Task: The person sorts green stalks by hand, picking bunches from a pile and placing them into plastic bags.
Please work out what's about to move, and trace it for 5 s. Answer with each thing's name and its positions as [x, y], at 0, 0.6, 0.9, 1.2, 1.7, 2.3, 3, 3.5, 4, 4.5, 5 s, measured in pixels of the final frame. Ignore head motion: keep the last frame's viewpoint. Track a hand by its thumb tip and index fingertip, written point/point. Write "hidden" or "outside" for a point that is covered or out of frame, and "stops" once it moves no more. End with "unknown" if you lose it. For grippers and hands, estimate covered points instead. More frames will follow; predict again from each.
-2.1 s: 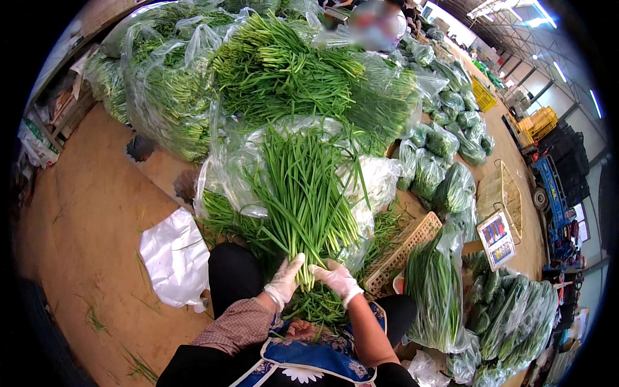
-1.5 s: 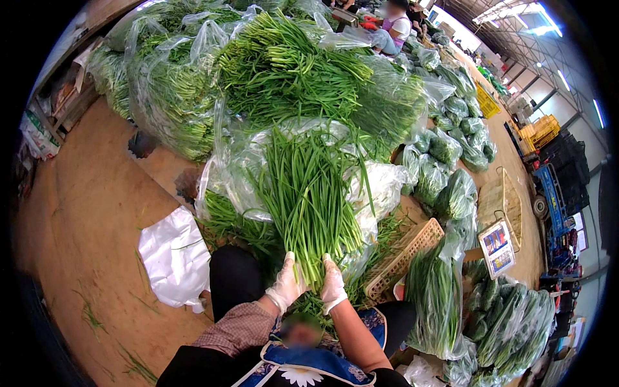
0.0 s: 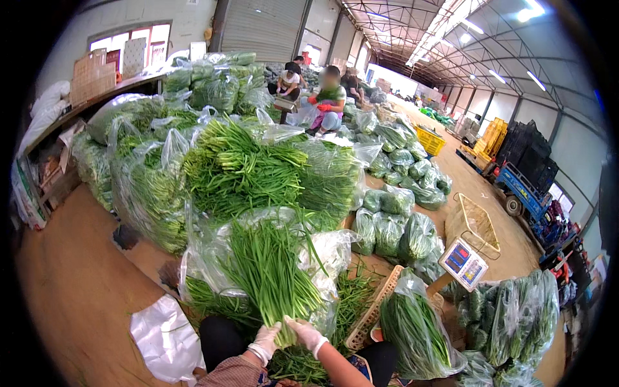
large bunch of green chives: [266, 281] [280, 281] [271, 282] [257, 275] [254, 285] [250, 287] [253, 290] [252, 292] [249, 290] [248, 285] [255, 279]
left hand: [278, 323]/[278, 319] [275, 325]/[279, 324] [272, 325]/[265, 319] [278, 322]/[281, 311] [282, 324]/[278, 314] [283, 328]/[281, 320] [271, 319]/[277, 319] [274, 321]/[277, 321] [265, 318]/[270, 319] [259, 323]/[269, 322] [262, 318]/[268, 319]
right hand: [285, 319]/[288, 322] [299, 314]/[295, 315] [299, 315]/[293, 314] [269, 337]/[278, 307] [276, 309]/[277, 293] [267, 300]/[266, 287] [266, 300]/[268, 301] [267, 313]/[263, 303] [266, 324]/[260, 322] [256, 327]/[256, 319] [270, 359]/[266, 357]

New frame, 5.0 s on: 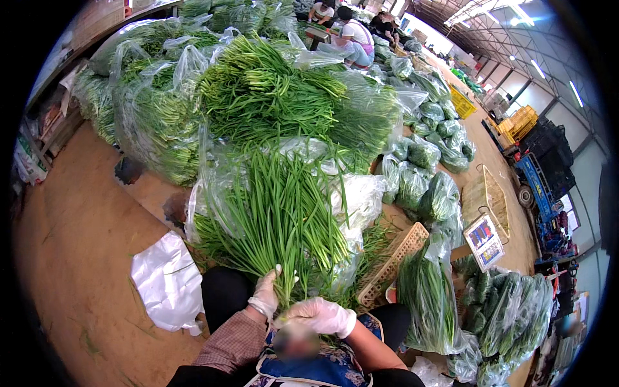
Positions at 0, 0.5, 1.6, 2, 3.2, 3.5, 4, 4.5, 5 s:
large bunch of green chives: [273, 221] [268, 236] [272, 225] [273, 217] [272, 223] [264, 228] [259, 227] [261, 218] [286, 214]
left hand: [277, 267]/[283, 268] [266, 264]/[281, 262] [264, 264]/[279, 264] [266, 264]/[278, 263] [268, 266]/[285, 263] [279, 273]/[288, 272] [272, 267]/[287, 267] [271, 265]/[282, 264] [316, 282]/[321, 269]
right hand: [288, 324]/[283, 320] [315, 294]/[309, 281] [285, 280]/[286, 276] [285, 271]/[282, 266] [292, 281]/[295, 273] [304, 261]/[302, 252] [293, 247]/[291, 239] [319, 311]/[311, 287] [308, 284]/[333, 243]

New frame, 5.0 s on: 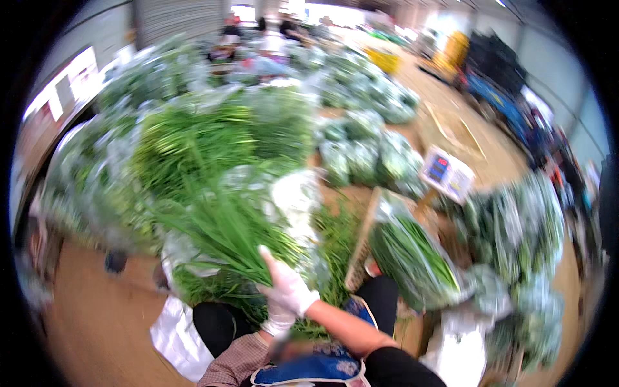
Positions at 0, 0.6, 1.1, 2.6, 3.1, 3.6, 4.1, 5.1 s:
large bunch of green chives: [227, 237] [332, 234] [413, 247] hidden hidden hidden hidden hidden
smaller bunch of green chives: [256, 225] [256, 225] [256, 225] [256, 225] [256, 225] [256, 225] [255, 231] [236, 252]
single green chive stalk: hidden hidden hidden [261, 262] [258, 266] [219, 263] hidden hidden
left hand: [279, 283]/[285, 270] [378, 200]/[375, 193] [400, 184]/[393, 177] [271, 277]/[279, 273] [266, 275]/[269, 274] [236, 270]/[238, 266] [270, 265]/[276, 264] [258, 273]/[267, 268]
right hand: [268, 287]/[272, 244] [407, 248]/[413, 213] [435, 267]/[442, 255] [280, 284]/[277, 292] [308, 316]/[314, 308] [303, 317]/[304, 308] [294, 254]/[297, 238] [294, 266]/[289, 250]

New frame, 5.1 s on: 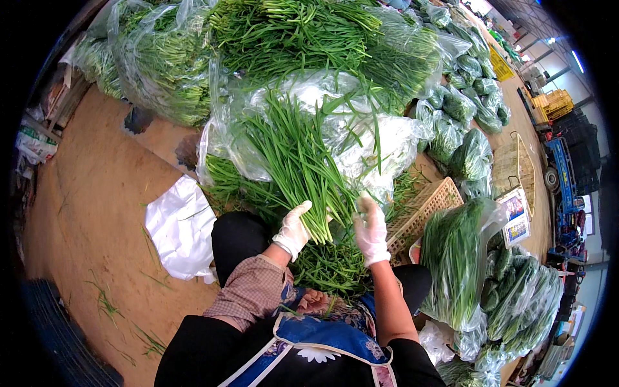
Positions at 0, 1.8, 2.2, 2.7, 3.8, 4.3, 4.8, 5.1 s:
smaller bunch of green chives: [300, 169] [302, 170] [302, 165] [297, 168] [291, 165] [310, 173] [345, 185] [352, 193]
left hand: [308, 202]/[320, 200] [309, 201]/[320, 201] [317, 202]/[322, 203] [312, 206]/[315, 205] [308, 204]/[312, 202] [321, 224]/[328, 217] [326, 254]/[334, 243] [327, 260]/[338, 248]
right hand: [355, 216]/[360, 197] [330, 199]/[337, 188] [335, 199]/[333, 205] [334, 277]/[334, 275] [325, 226]/[329, 213] [355, 254]/[357, 242] [424, 181]/[426, 178] [461, 157]/[464, 138]

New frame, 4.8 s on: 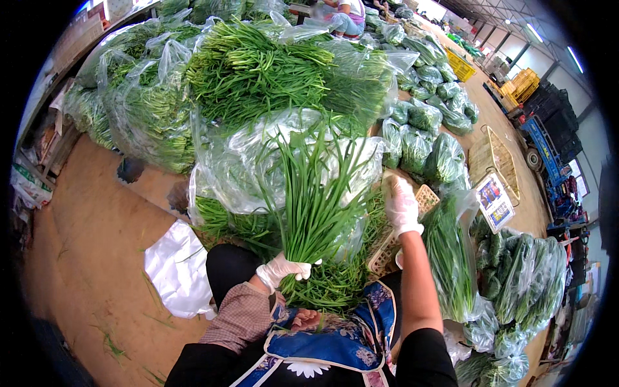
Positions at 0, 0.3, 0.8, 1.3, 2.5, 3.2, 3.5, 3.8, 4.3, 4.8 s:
smaller bunch of green chives: [312, 203] [320, 209] [310, 211] [292, 201] [415, 188] [446, 248] hidden hidden hidden hidden
clear plastic bag of sorted chives: [452, 256] [452, 256] [452, 256] [452, 256] [452, 256] [435, 252] [444, 241] stops
left hand: [308, 268]/[316, 259] [311, 274]/[320, 263] [304, 271]/[314, 264] [291, 265]/[300, 258] [433, 219]/[428, 202] [486, 141]/[476, 105] [406, 166]/[409, 156] [202, 176]/[193, 171] [199, 42]/[185, 41] [282, 24]/[273, 23]
right hand: [385, 188]/[387, 184] [409, 155]/[407, 138] [418, 145]/[421, 140] [390, 161]/[392, 163] [450, 236]/[464, 208] [453, 282]/[469, 261] [449, 266]/[455, 250] [397, 229]/[392, 216] [334, 111]/[337, 107] [298, 125]/[309, 114]

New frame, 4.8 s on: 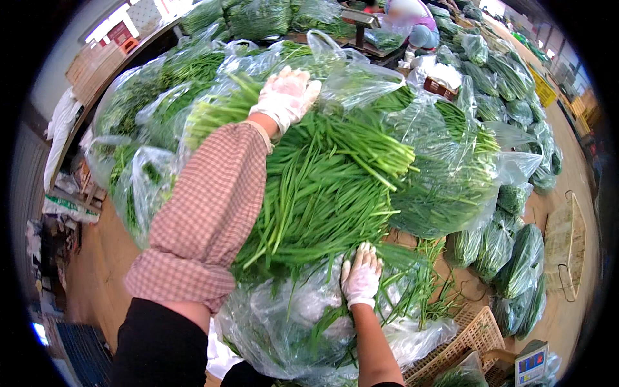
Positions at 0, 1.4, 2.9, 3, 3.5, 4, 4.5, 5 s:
large open plastic bag heaped with chives: [309, 184] [310, 233] [312, 334] [311, 336] [294, 378] [286, 375] outside outside
handful of green chives: hidden hidden hidden hidden hidden hidden [346, 347] [299, 374]
left hand: [318, 85]/[304, 78] [317, 185]/[294, 193] [292, 346]/[281, 316] [295, 333]/[282, 305] [279, 345]/[269, 320] [313, 379]/[319, 371] [323, 377]/[335, 366] outside/[316, 380]
right hand: [348, 262]/[366, 244] [351, 287]/[364, 280] [411, 318]/[396, 316] [413, 308]/[399, 306] [384, 371]/[398, 360] [376, 386]/[381, 386] [365, 371]/[388, 350] outside

